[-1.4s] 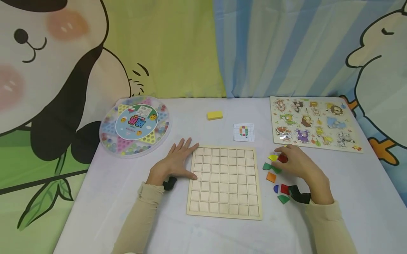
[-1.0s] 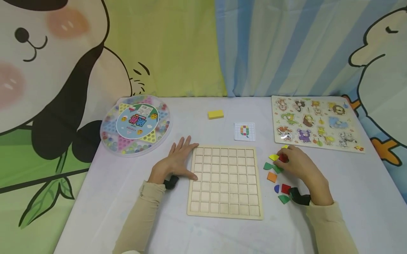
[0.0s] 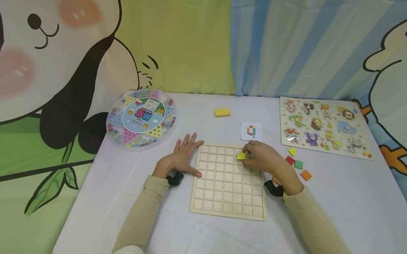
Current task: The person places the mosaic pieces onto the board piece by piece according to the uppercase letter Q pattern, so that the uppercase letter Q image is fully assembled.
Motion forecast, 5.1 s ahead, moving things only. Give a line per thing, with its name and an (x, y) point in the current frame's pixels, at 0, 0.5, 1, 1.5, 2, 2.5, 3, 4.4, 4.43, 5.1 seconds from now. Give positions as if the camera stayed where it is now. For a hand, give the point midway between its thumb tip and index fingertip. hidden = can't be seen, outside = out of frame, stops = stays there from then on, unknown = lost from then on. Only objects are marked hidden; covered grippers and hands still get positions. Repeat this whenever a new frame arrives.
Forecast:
yellow triangular mosaic piece: (242, 156) (221, 157) stops
red square mosaic piece: (290, 160) (290, 160) (290, 160) (290, 160) (290, 160) (290, 160) (290, 159) (238, 157) (236, 157) (229, 158)
right hand: (243, 159) (221, 159) (222, 160) (219, 160) (221, 158) (259, 154) (290, 163) (238, 159) (237, 159) (229, 161)

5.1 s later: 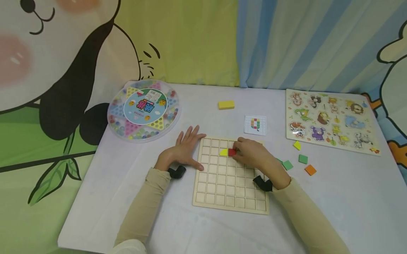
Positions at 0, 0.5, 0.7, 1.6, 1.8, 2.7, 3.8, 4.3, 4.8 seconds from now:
orange square mosaic piece: (281, 173) (281, 173) (281, 173) (281, 173) (281, 173) (279, 173) (231, 160) (224, 160) (223, 159)
right hand: (232, 155) (232, 156) (232, 154) (258, 154) (276, 156) (280, 177) (231, 163) (224, 163) (222, 162)

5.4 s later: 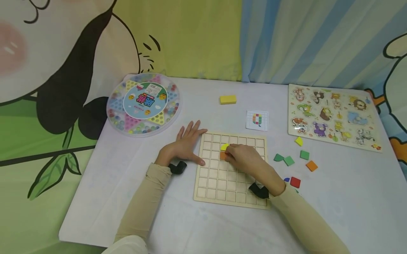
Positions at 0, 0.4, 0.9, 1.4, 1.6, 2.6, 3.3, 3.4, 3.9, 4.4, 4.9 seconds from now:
orange square mosaic piece: (312, 166) (312, 166) (312, 166) hidden hidden (310, 164) (270, 159) (264, 160) (229, 164) (224, 164) (223, 164)
right hand: (224, 158) (226, 158) (247, 157) (294, 158) (308, 163) (308, 167) (268, 162) (262, 162) (229, 166) (223, 167) (224, 170)

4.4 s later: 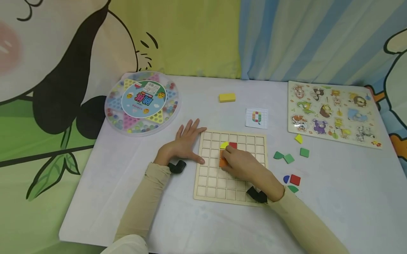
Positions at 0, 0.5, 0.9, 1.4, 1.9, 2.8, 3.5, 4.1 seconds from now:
green quarter-circle mosaic piece: (278, 155) (278, 155) (278, 155) (278, 155) (278, 155) (276, 156) (246, 163) (224, 172)
right hand: (222, 166) (223, 168) (224, 167) (257, 159) (279, 157) (276, 159) (246, 167) (224, 175)

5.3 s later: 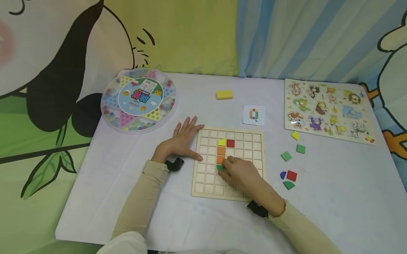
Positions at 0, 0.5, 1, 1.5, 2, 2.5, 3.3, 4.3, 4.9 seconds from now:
yellow triangular mosaic piece: (295, 135) (295, 135) (295, 135) (296, 134) (296, 134) (295, 134) (252, 140) (238, 143) (239, 144)
right hand: (220, 171) (223, 172) (264, 148) (294, 139) (295, 139) (294, 138) (251, 142) (240, 146) (273, 144)

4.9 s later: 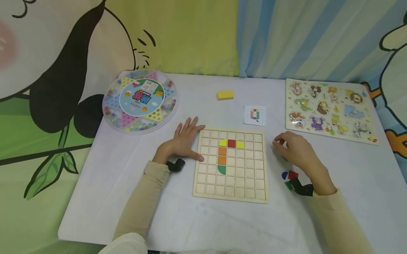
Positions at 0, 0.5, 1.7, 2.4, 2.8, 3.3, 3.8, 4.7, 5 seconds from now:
green square mosaic piece: (302, 148) (302, 148) (269, 147) (242, 152) stops
right hand: (274, 144) (301, 151) (268, 151) (240, 156) (239, 156) (239, 154) (242, 154) (287, 159) (287, 159)

